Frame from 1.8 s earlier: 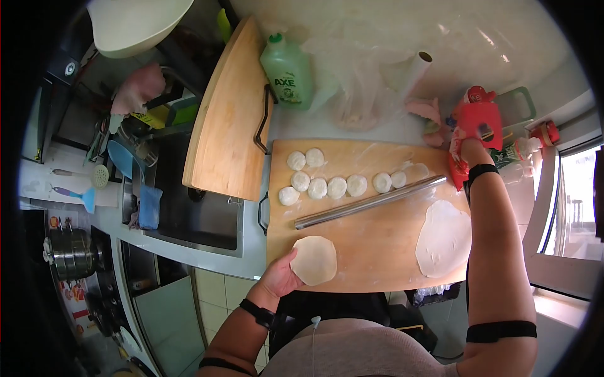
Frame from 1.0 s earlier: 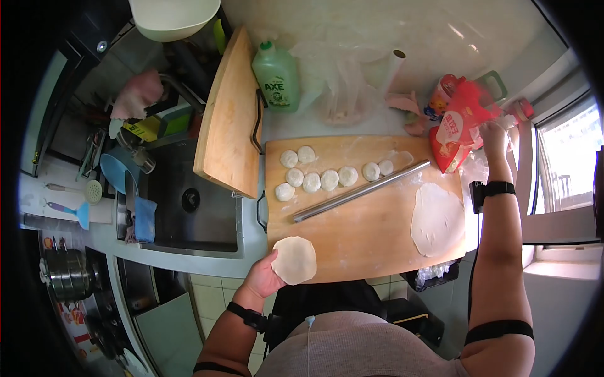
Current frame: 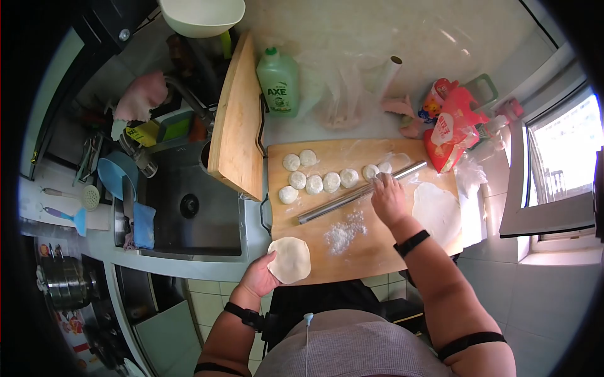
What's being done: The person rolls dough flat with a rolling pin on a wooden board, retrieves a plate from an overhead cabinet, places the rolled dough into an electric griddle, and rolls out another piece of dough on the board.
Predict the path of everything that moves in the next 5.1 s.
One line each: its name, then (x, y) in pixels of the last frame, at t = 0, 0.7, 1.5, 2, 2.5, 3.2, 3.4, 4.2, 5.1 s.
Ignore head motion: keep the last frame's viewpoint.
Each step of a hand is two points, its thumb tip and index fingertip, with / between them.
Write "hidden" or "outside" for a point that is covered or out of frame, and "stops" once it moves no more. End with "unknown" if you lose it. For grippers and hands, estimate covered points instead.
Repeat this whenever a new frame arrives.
steel rolling pin: (362, 192) (375, 185) (404, 224) (403, 228) (403, 237) (402, 242) (398, 243) (351, 249) (353, 241)
small flattened dough round: (289, 260) (348, 250) (331, 240) (337, 229) (337, 226) (324, 223) (331, 226) (340, 236) (340, 232)
left hand: (272, 250)/(289, 246) (349, 247)/(348, 238) (346, 260)/(337, 227) (332, 227)/(323, 210) (328, 216)/(321, 215) (334, 241)/(331, 239) (342, 240)/(338, 240) (315, 256)/(311, 229) (324, 263)/(315, 229)
right hand: (375, 191)/(374, 182) (396, 191)/(395, 182) (425, 237)/(427, 228) (422, 241)/(423, 233) (418, 252)/(420, 243) (416, 256)/(418, 249) (412, 256)/(414, 249) (357, 254)/(353, 241) (358, 252)/(365, 221)

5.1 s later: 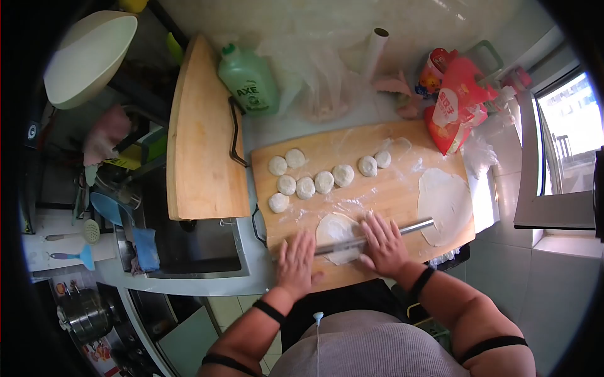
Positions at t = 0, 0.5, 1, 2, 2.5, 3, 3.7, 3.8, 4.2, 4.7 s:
steel rolling pin: (355, 243) (353, 223) (350, 257) (346, 225) (347, 225) (349, 234) (353, 241) (352, 239) (351, 249) (352, 251)
left hand: (325, 272)/(311, 237) (326, 255)/(329, 246) (323, 269)/(314, 239) (317, 224)/(295, 191) (316, 223)/(299, 194) (333, 267)/(331, 266) (348, 267)/(341, 240) (344, 264)/(340, 239) (350, 276)/(343, 250) (351, 273)/(342, 244)
right hand: (361, 257)/(365, 223) (370, 231)/(365, 215) (365, 263)/(360, 247) (355, 212)/(364, 177) (362, 216)/(367, 182) (371, 236)/(360, 225) (340, 277)/(342, 240) (340, 274)/(341, 236) (343, 279)/(345, 242) (348, 278)/(347, 243)

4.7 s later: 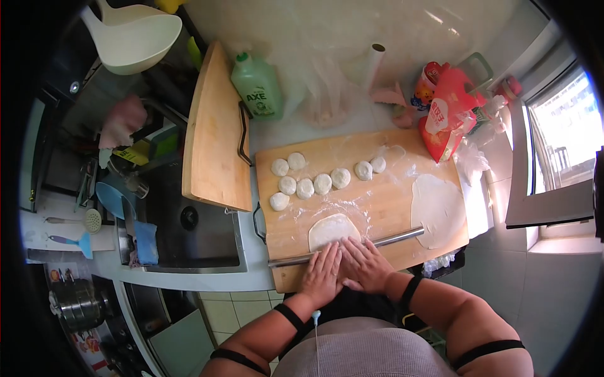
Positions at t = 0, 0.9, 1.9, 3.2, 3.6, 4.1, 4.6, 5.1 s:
steel rolling pin: (347, 249) (367, 229) (317, 256) (349, 239) (409, 222) stops
small flattened dough round: (334, 234) (367, 230) (329, 252) (290, 270) (310, 246) (324, 248) (333, 237) (332, 235)
left hand: (346, 270)/(338, 241) (320, 256)/(335, 255) (302, 254)/(334, 253) (280, 261)/(275, 259) (305, 237)/(303, 232) (304, 244)/(316, 236) (343, 255)/(339, 233) (330, 275)/(327, 252)
right hand: (343, 275)/(343, 241) (380, 249)/(378, 231) (349, 310)/(340, 291) (397, 290)/(393, 268) (429, 282)/(436, 260) (428, 282)/(435, 261) (422, 283)/(429, 260) (419, 286)/(428, 264)

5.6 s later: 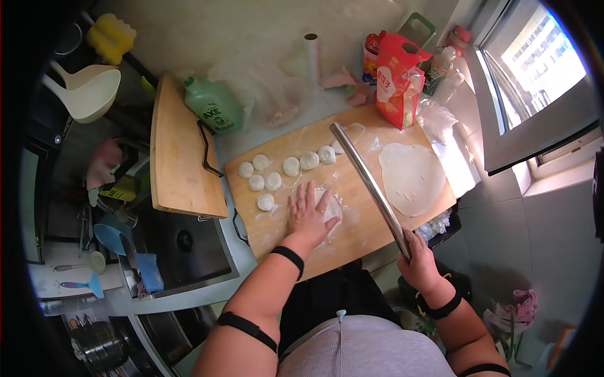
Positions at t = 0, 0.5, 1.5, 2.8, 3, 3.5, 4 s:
steel rolling pin: (373, 189) (346, 201) (315, 218) (321, 222) (322, 222) (326, 234) (324, 239)
left hand: (336, 218)/(325, 191) (333, 241)/(326, 210) (313, 246)/(312, 247) (307, 236)/(304, 220) (315, 235)/(318, 218) (317, 247)/(316, 229) (324, 253)/(316, 229)
right hand: (405, 255)/(405, 229) (403, 251)/(399, 229) (356, 205)/(346, 199) (325, 218)/(325, 214) (326, 214)/(327, 210) (321, 251)/(315, 223) (317, 260)/(317, 228)

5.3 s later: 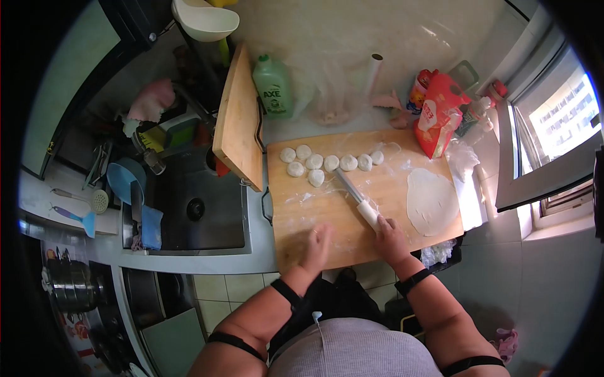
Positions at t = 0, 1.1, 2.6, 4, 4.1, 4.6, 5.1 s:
steel rolling pin: (367, 210) (324, 236) (340, 249) (352, 251) (350, 251) (349, 234) (348, 229)
small flattened dough round: (368, 213) (346, 227) (357, 219) (357, 219) (357, 219) (346, 209) (346, 209)
left hand: (327, 229)/(330, 226) (309, 233)/(340, 228) (313, 244)/(317, 230) (325, 272)/(327, 246) (322, 263)/(320, 235) (327, 244)/(315, 212) (327, 231)/(315, 200)
right hand: (379, 233)/(379, 216) (363, 272)/(351, 250) (368, 266)/(364, 252) (380, 261)/(374, 250) (378, 259)/(371, 245) (357, 237)/(368, 209) (356, 230)/(369, 201)

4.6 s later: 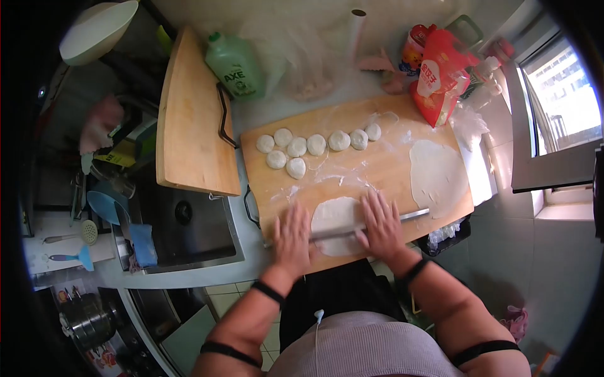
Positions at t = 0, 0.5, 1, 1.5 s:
steel rolling pin: (347, 231) (346, 225) (347, 214) (353, 246)
small flattened dough round: (339, 226) (339, 225) (344, 232) (357, 236)
left hand: (324, 243)/(305, 210) (322, 229)/(303, 196) (322, 207)/(312, 178) (345, 269)/(348, 257)
right hand: (357, 232)/(367, 198) (355, 224)/(368, 189) (359, 208)/(365, 178) (380, 251)/(371, 239)

